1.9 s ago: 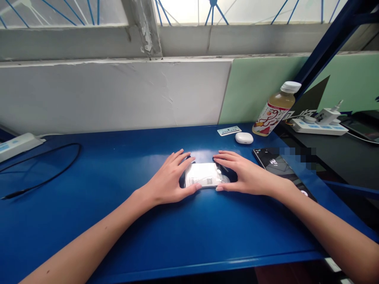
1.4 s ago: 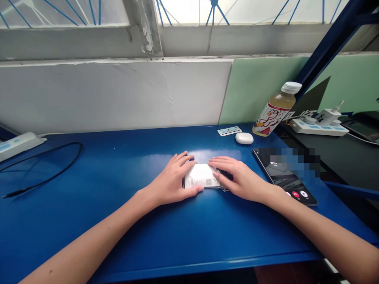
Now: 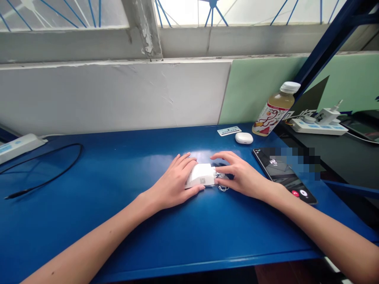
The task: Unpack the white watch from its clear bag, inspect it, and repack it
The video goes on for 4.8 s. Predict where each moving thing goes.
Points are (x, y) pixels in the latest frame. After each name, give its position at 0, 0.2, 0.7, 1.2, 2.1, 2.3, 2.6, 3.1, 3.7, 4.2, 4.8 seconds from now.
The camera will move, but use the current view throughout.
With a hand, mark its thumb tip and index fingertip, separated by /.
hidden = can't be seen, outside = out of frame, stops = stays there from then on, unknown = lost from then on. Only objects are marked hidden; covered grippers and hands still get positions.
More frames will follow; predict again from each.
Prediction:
white wristwatch: hidden (215, 171) (220, 171) (224, 170) (239, 136) (225, 147) (215, 161) (206, 134) (196, 150) (196, 144) (199, 150)
clear plastic bag with card and tag: (201, 175) (200, 173) (199, 173) (197, 173) (199, 172) (186, 167) stops
left hand: (203, 188)/(202, 167) (201, 184)/(199, 163) (202, 186)/(200, 166) (201, 184)/(200, 166) (200, 184)/(198, 160) (201, 185)/(193, 150) (200, 174)/(200, 149) (195, 167)/(204, 175) (210, 171)/(219, 182) (206, 165)/(209, 173) (204, 165)/(210, 176)
right hand: (215, 180)/(212, 176) (220, 175)/(215, 172) (218, 181)/(212, 171) (220, 177)/(216, 170) (245, 139)/(236, 132) (234, 150)/(224, 142) (222, 166)/(214, 156) (183, 137)/(195, 139) (189, 133)/(172, 138) (197, 124)/(178, 131) (187, 133)/(173, 138)

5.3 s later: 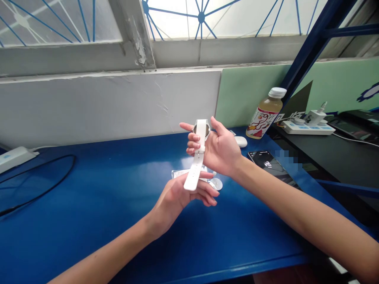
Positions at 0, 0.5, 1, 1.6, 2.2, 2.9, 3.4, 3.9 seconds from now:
white wristwatch: (200, 142) (189, 151) (189, 159) (193, 162) (195, 170) (220, 170) (216, 170) (212, 172)
clear plastic bag with card and tag: (186, 175) (186, 175) (186, 175) (186, 175) (186, 175) (197, 181) (195, 180) (195, 177)
left hand: (183, 175)/(216, 178) (195, 167)/(193, 155) (202, 175)/(209, 180) (205, 175)/(210, 182) (190, 177)/(194, 173) (199, 194)/(201, 171) (194, 189)/(200, 172) (191, 185)/(199, 171)
right hand: (204, 117)/(186, 124) (185, 135)/(190, 143) (176, 148)/(178, 148) (180, 151)/(168, 148) (200, 175)/(195, 157) (226, 167)/(217, 168) (223, 169)/(214, 167) (215, 172)/(211, 169)

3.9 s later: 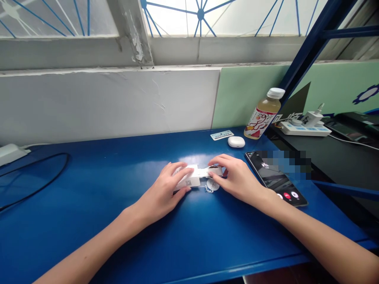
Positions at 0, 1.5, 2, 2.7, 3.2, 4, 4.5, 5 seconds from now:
clear plastic bag with card and tag: (191, 177) (192, 179) (192, 180) (192, 181) (192, 181) (194, 184) (196, 180) (197, 177)
left hand: (187, 185)/(195, 171) (189, 186)/(197, 172) (196, 194)/(195, 171) (194, 192)/(196, 172) (194, 193)/(197, 172) (193, 190)/(200, 175) (194, 190)/(197, 171) (192, 187)/(202, 166)
right hand: (212, 172)/(208, 169) (213, 178)/(200, 169) (218, 170)/(206, 160) (205, 183)/(200, 179) (204, 185)/(197, 182) (203, 188)/(199, 189) (212, 174)/(200, 170) (209, 170)/(202, 165)

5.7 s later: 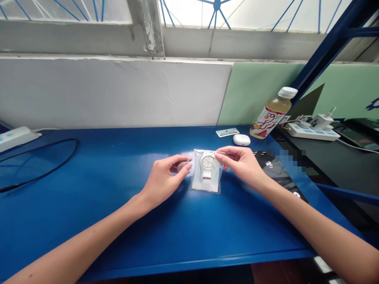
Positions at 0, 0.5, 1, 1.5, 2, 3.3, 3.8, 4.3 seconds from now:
white wristwatch: (208, 166) (209, 174) (211, 175) (206, 174) (202, 174) (201, 175) (201, 172) (198, 173)
clear plastic bag with card and tag: (207, 172) (211, 181) (212, 182) (208, 179) (203, 180) (203, 181) (202, 177) (200, 177)
left hand: (193, 165)/(194, 163) (187, 173)/(192, 177) (193, 184)/(195, 180) (191, 177)/(189, 174) (202, 199)/(200, 161) (202, 203)/(199, 160) (201, 199)/(196, 159) (195, 199)/(193, 158)
right hand: (214, 156)/(212, 157) (214, 162)/(213, 161) (214, 190)/(208, 160) (214, 192)/(207, 157) (213, 197)/(204, 160) (213, 196)/(206, 158) (213, 193)/(206, 158) (211, 192)/(206, 156)

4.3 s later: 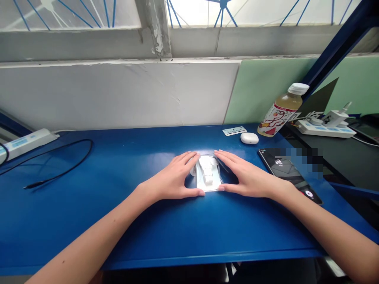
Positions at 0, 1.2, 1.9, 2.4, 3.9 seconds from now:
left hand: (204, 195)/(201, 155) (195, 183)/(198, 157) (196, 185)/(198, 157) (195, 176)/(199, 163) (200, 184)/(197, 155)
right hand: (220, 188)/(215, 154) (220, 178)/(213, 155) (220, 179)/(215, 156) (223, 171)/(212, 164) (219, 183)/(217, 156)

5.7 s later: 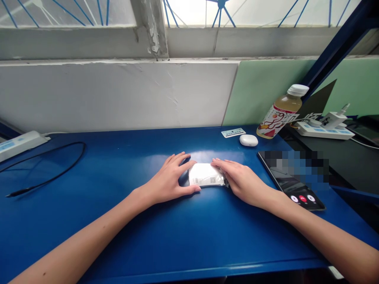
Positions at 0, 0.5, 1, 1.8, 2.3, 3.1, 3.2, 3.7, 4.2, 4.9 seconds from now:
white wristwatch: hidden hidden hidden hidden (227, 172) (247, 138) (250, 132) (228, 152) (223, 127) (204, 147)
clear plastic bag with card and tag: (207, 174) (204, 174) (203, 174) (203, 173) (203, 172) (200, 166) (200, 168) (192, 165) stops
left hand: (200, 191)/(198, 165) (198, 188)/(196, 163) (199, 189)/(199, 162) (201, 183)/(200, 161) (199, 183)/(200, 162) (196, 176)/(198, 158) (197, 179)/(199, 159) (195, 170)/(193, 139) (212, 161)/(220, 167) (214, 163)/(223, 175)
right hand: (227, 174)/(210, 165) (226, 169)/(217, 165) (224, 173)/(216, 167) (223, 176)/(221, 172) (224, 180)/(219, 169) (257, 137)/(247, 133) (260, 135)/(249, 129) (238, 156)/(232, 147) (207, 118)/(223, 135) (204, 124)/(185, 136)

